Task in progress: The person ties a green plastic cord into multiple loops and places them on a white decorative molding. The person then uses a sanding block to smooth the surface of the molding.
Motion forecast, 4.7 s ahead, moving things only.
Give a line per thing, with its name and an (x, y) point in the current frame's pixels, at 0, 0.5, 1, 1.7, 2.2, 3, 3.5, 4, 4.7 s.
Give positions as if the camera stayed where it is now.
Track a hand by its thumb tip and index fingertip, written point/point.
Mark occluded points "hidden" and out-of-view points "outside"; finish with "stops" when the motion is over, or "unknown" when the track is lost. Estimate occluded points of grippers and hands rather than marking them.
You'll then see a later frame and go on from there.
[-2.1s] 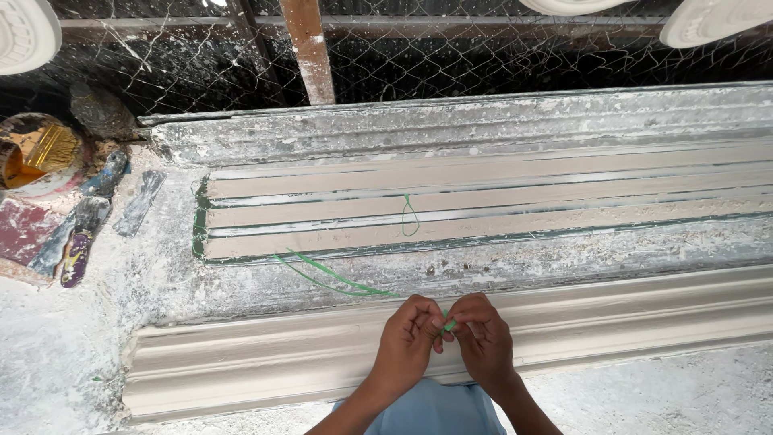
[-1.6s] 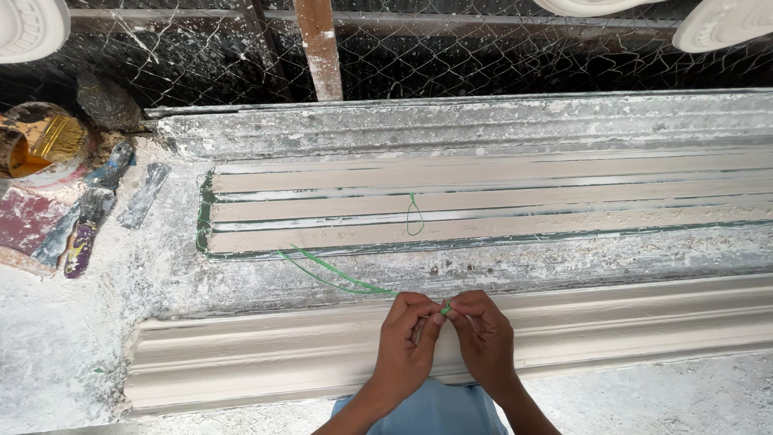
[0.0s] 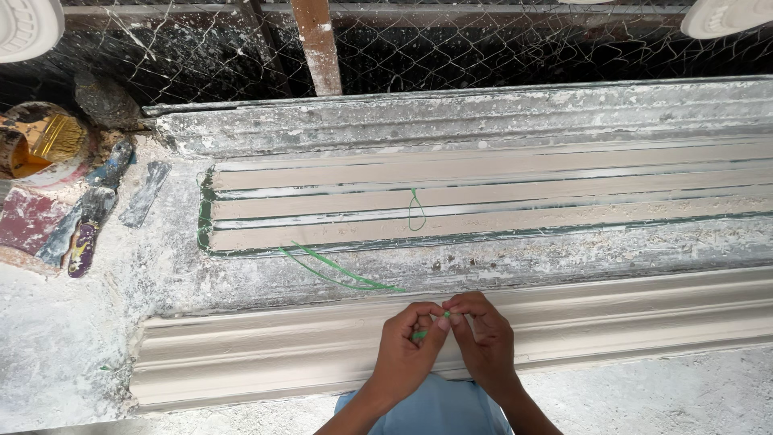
green plastic cord: (435, 323) (434, 323) (453, 315) (445, 320) (432, 299) (449, 323) (419, 310) (443, 323) (444, 315)
left hand: (445, 322)/(446, 317) (446, 318)/(451, 311) (438, 320)/(443, 317) (428, 333)/(426, 346) (420, 315)/(437, 316) (436, 333)/(452, 341) (415, 287)/(409, 290) (433, 346)/(442, 355) (435, 336)/(444, 348)
right hand: (453, 318)/(452, 311) (457, 320)/(456, 313) (442, 319)/(442, 293) (464, 315)/(463, 325) (467, 290)/(460, 287) (468, 294)/(464, 300) (443, 327)/(451, 327) (467, 297)/(464, 299) (459, 293)/(457, 294)

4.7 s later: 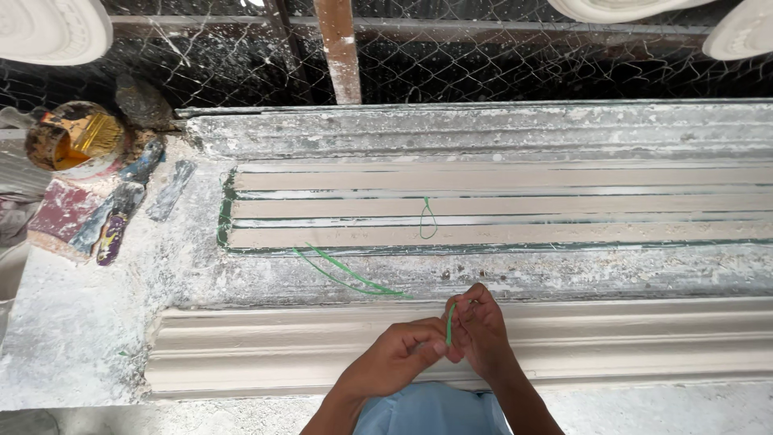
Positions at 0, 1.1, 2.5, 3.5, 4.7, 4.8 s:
green plastic cord: (449, 324) (481, 307) (466, 305) (411, 214) stops
green plastic cord: (336, 282) (336, 282) (336, 282) (338, 277) (504, 280) (506, 277)
left hand: (439, 343)/(447, 356) (458, 323)/(456, 324) (445, 292)/(438, 282) (350, 281)/(353, 268) (473, 291)/(472, 290) (471, 290)/(471, 291)
right hand: (466, 303)/(464, 304) (481, 289)/(481, 288) (477, 307)/(478, 305) (514, 296)/(504, 291) (507, 271)/(487, 267) (507, 271)/(486, 269)

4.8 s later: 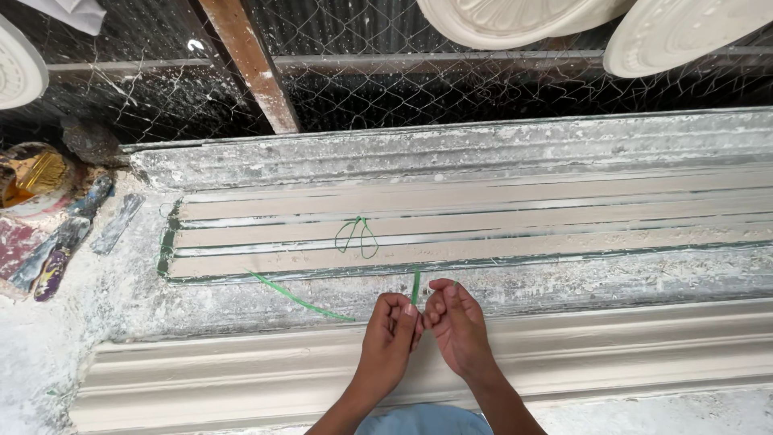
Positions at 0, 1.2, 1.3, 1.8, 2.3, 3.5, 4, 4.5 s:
green plastic cord: (415, 290) (420, 337) (420, 348) (435, 351) (441, 369) (421, 295) (438, 326) (424, 313)
left hand: (413, 309)/(415, 310) (408, 305)/(405, 283) (408, 302)/(410, 289) (327, 274)/(321, 265) (405, 348)/(411, 342) (429, 349)/(431, 338) (441, 345)/(445, 337) (415, 294)/(420, 300)
right hand: (452, 288)/(433, 287) (418, 312)/(408, 319) (411, 318)/(406, 328) (423, 320)/(413, 332) (424, 347)/(425, 357) (433, 322)/(423, 324) (440, 331)/(441, 332) (429, 307)/(428, 302)

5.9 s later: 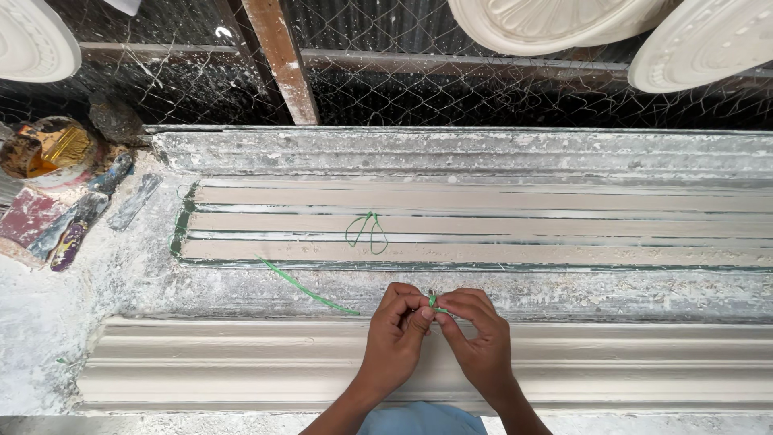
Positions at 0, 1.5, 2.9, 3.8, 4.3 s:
green plastic cord: (434, 303) (453, 322) (466, 311) (455, 306) (432, 307)
left hand: (431, 309)/(436, 308) (437, 330)/(440, 340) (432, 330)/(449, 330) (433, 324)/(443, 335) (424, 291)/(413, 296)
right hand: (439, 318)/(439, 305) (462, 327)/(455, 336) (492, 296)/(490, 304) (481, 294)/(479, 301) (450, 326)/(454, 328)

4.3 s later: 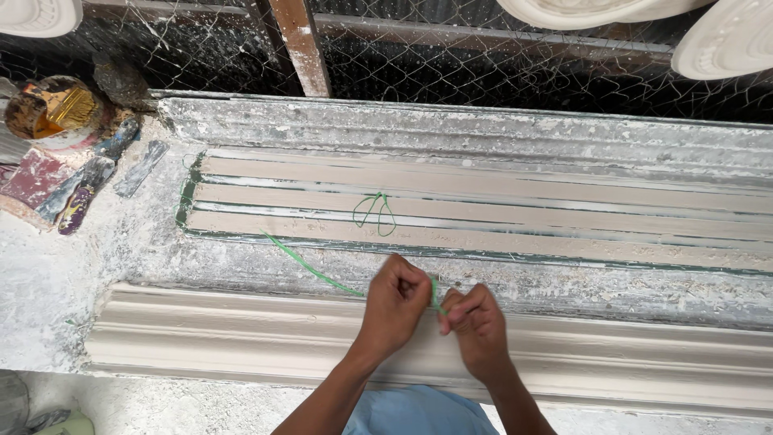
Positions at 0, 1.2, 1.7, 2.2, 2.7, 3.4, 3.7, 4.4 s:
green plastic cord: (436, 297) (417, 302) (364, 227) (347, 201) stops
green plastic cord: (312, 268) (312, 268) (312, 268) (311, 266) (300, 271) (463, 307) (461, 307) (450, 308)
left hand: (429, 277)/(418, 282) (410, 281)/(405, 275) (367, 230)/(370, 230) (322, 270)/(318, 261) (305, 271)/(304, 267) (429, 354)/(438, 349) (434, 321)/(451, 318) (438, 317)/(438, 329)
right hand: (453, 314)/(457, 316) (447, 312)/(450, 315) (470, 286)/(458, 271) (485, 299)/(471, 291) (467, 302)/(454, 296) (474, 275)/(458, 279) (462, 287)/(448, 295) (455, 287)/(436, 288)

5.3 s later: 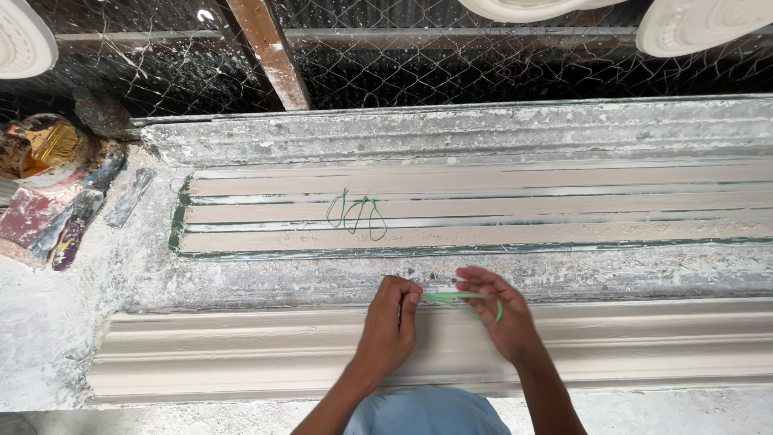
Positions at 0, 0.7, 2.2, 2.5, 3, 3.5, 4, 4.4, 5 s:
green plastic cord: (465, 297) (471, 281) (449, 313) (445, 315) (441, 306) (434, 296) (426, 315) (442, 306) (440, 308)
left hand: (415, 293)/(418, 292) (451, 323)/(452, 309) (444, 303)/(441, 307) (438, 307)/(443, 308) (434, 309)/(441, 309) (431, 301)/(434, 302) (445, 306)/(442, 307) (446, 315)/(448, 300) (427, 305)/(428, 320)
right hand: (473, 292)/(466, 287) (459, 298)/(449, 302) (453, 313)/(461, 306) (446, 313)/(458, 310) (448, 305)/(444, 298) (438, 309)/(441, 301) (453, 305)/(451, 300) (465, 302)/(461, 296) (456, 309)/(452, 319)

